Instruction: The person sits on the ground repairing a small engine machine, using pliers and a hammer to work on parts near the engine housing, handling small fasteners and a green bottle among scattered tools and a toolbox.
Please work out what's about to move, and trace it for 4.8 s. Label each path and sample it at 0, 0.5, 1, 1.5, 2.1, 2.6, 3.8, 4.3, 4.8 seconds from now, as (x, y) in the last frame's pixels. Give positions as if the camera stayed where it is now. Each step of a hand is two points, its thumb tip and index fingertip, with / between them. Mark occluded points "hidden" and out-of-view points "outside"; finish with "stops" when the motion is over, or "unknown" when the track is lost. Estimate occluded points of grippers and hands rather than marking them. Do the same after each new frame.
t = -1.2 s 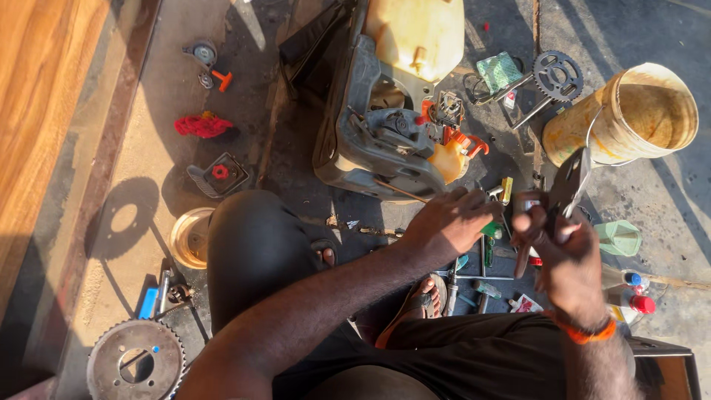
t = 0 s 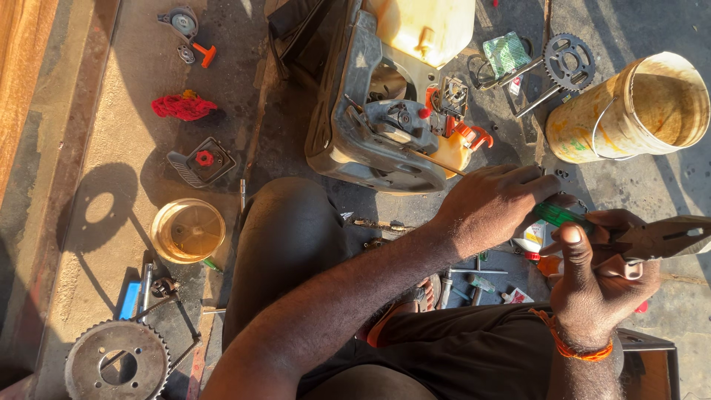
green-handled screwdriver: (544, 212) (549, 213) (551, 217) (539, 201) (527, 207) (532, 212) (524, 244) (522, 231) (523, 227)
metal combination pliers: (642, 243) (644, 245) (638, 239) (614, 225) (575, 242) (595, 262) (608, 243) (597, 246) outside
left hand: (549, 207)/(550, 188) (551, 211)/(547, 193) (550, 205)/(553, 186) (558, 192)/(533, 191) (527, 204)/(534, 189) (547, 208)/(537, 189) (530, 234)/(521, 219) (534, 223)/(529, 201) (521, 226)/(528, 203)
right hand: (566, 225)/(594, 220) (568, 228)/(590, 225) (574, 234)/(594, 218) (582, 247)/(599, 216) (554, 273)/(592, 256) (550, 255)/(598, 249) (560, 249)/(596, 255) (552, 253)/(590, 250) (648, 320)/outside

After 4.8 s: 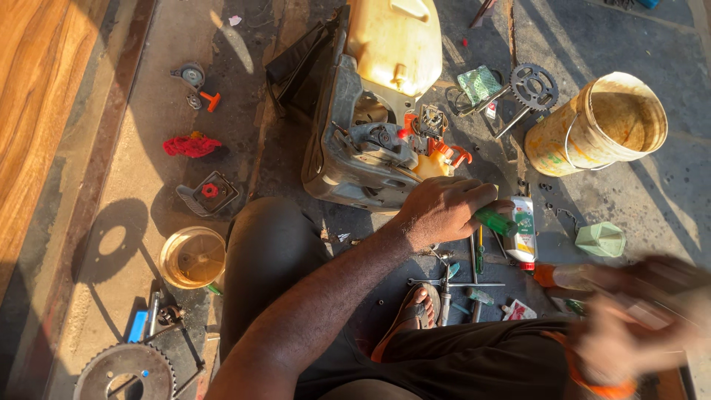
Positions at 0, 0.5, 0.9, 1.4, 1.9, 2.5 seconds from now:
green-handled screwdriver: (489, 218) (493, 233) (491, 220) (489, 219) (490, 215) (457, 186)
metal combination pliers: (655, 302) (571, 255) (550, 236) (540, 235) (532, 247) (508, 229)
left hand: (487, 218)/(489, 196) (484, 229)/(496, 209) (512, 215)/(492, 205) (507, 213)/(486, 201) (482, 216)/(482, 192) (467, 189)/(474, 181)
right hand: (588, 276)/(639, 271) (516, 260)/(546, 261) (506, 248)/(528, 247) (498, 246)/(522, 249) (485, 257)/(524, 250) (515, 265)/(533, 231)

